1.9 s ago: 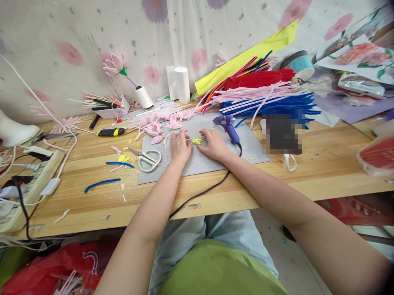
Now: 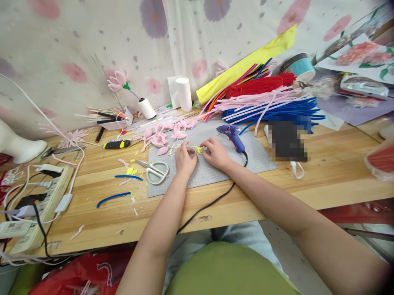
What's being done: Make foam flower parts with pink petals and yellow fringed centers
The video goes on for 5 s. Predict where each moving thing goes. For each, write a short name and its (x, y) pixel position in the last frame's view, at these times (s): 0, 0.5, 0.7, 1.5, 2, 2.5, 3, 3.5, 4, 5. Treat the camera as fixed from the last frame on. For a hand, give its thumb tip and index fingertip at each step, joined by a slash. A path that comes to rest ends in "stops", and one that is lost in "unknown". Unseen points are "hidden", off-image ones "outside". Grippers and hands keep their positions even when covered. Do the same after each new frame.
small bunch of white flower stamens: (191, 148) (190, 148) (191, 148) (196, 152) (194, 165) (176, 153) (178, 147) (161, 152) (173, 149) (176, 147)
left hand: (194, 154)/(190, 143) (190, 153)/(188, 141) (191, 154)/(190, 140) (196, 150)/(198, 150) (203, 164)/(199, 169) (180, 155)/(178, 159) (182, 151)/(179, 151) (160, 154)/(157, 147) (174, 157)/(174, 139) (181, 149)/(176, 144)
right hand: (204, 151)/(199, 148) (206, 149)/(201, 146) (207, 146)/(204, 146) (198, 156)/(208, 154) (194, 167)/(204, 159) (196, 151)/(199, 158) (193, 151)/(192, 154) (186, 141)/(184, 140) (185, 142)/(180, 139) (179, 149)/(178, 142)

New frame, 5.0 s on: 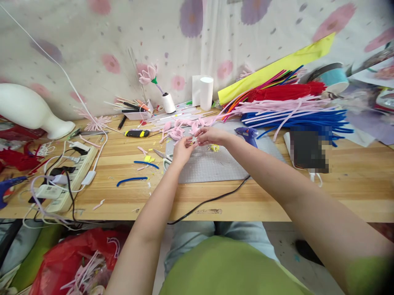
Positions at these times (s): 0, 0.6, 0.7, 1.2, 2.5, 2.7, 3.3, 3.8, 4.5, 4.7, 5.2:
small bunch of white flower stamens: (194, 141) (185, 144) (184, 144) (194, 145) (190, 141) (185, 141) (192, 141) (194, 141) stops
left hand: (198, 144)/(194, 139) (186, 144)/(183, 141) (184, 142)/(181, 141) (194, 143)/(193, 143) (191, 143)/(186, 139) (187, 141)/(181, 139) (189, 140)/(188, 140) (195, 141)/(189, 141) (198, 143)/(191, 140) (195, 140)/(195, 141) (198, 145)/(199, 146)
right hand: (196, 143)/(196, 136) (197, 140)/(198, 134) (197, 141)/(197, 135) (197, 146)/(195, 141) (197, 138)/(194, 134) (197, 140)/(193, 133) (200, 142)/(187, 136) (201, 142)/(192, 133) (192, 139)/(195, 133) stops

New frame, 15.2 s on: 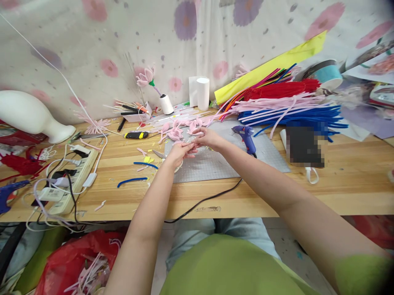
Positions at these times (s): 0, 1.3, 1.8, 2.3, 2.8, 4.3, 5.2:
white-handled scissors: (167, 160) (167, 164) (190, 148) (189, 145) (183, 146) (171, 158) (171, 158)
small bunch of white flower stamens: (192, 143) (160, 142) (161, 139) (166, 140) (164, 142) (182, 145) (205, 143)
left hand: (196, 144)/(197, 145) (157, 145)/(159, 144) (162, 142)/(161, 143) (171, 142)/(172, 141) (166, 144)/(166, 143) (180, 139)/(179, 141) (200, 139)/(204, 142)
right hand: (191, 143)/(193, 134) (169, 166)/(172, 159) (185, 153)/(188, 150) (186, 150)/(193, 152) (180, 152)/(188, 153) (195, 145)/(191, 145) (206, 138)/(214, 134)

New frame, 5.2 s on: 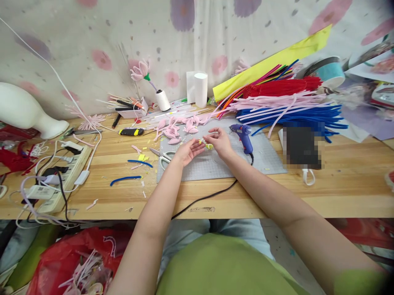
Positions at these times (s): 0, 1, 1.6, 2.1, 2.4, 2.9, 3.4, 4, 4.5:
small bunch of white flower stamens: (201, 142) (200, 141) (198, 141) (194, 139) (195, 138) (197, 136) (203, 140) (207, 137) (206, 142)
left hand: (196, 137)/(200, 141) (198, 137)/(197, 139) (196, 139)/(197, 140) (192, 137)/(192, 139) (194, 137)/(194, 138) (196, 135)/(196, 136) (202, 138)/(201, 138) (207, 135)/(206, 135) (205, 140)/(204, 140)
right hand: (202, 136)/(210, 132) (206, 135)/(213, 132) (201, 136)/(206, 132) (210, 136)/(210, 140) (226, 148)/(235, 151) (251, 133)/(256, 122) (235, 135)/(236, 134) (240, 132)/(239, 137) (239, 133)/(239, 136)

